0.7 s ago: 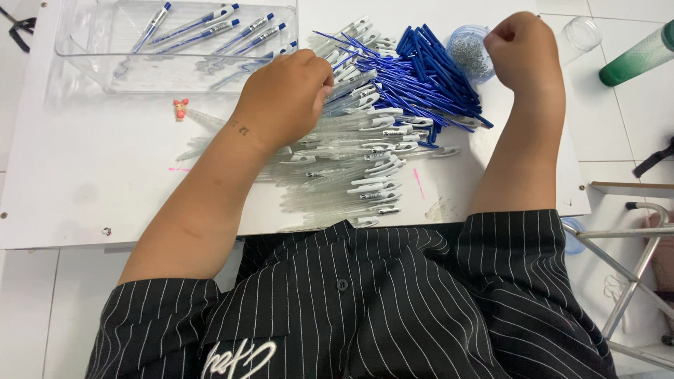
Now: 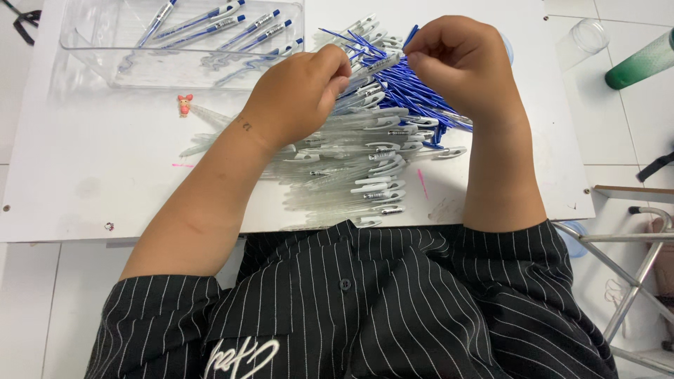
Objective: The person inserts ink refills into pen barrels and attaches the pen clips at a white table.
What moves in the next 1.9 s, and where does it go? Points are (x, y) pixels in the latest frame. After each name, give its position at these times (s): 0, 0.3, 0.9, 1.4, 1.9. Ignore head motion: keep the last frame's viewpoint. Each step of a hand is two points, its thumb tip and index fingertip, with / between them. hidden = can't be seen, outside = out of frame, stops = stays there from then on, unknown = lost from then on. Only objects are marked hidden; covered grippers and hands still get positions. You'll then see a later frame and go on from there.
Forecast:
clear pen barrel with white clip: (366, 72) (369, 70) (368, 69) (366, 57) (363, 48)
left hand: (340, 81)/(339, 78) (340, 80)/(340, 79) (339, 79)/(340, 78) (344, 72)/(354, 58) (339, 67)/(347, 61)
right hand: (414, 60)/(409, 59) (415, 57)/(408, 56) (412, 61)/(405, 60) (407, 48)/(408, 39) (399, 72)/(398, 74)

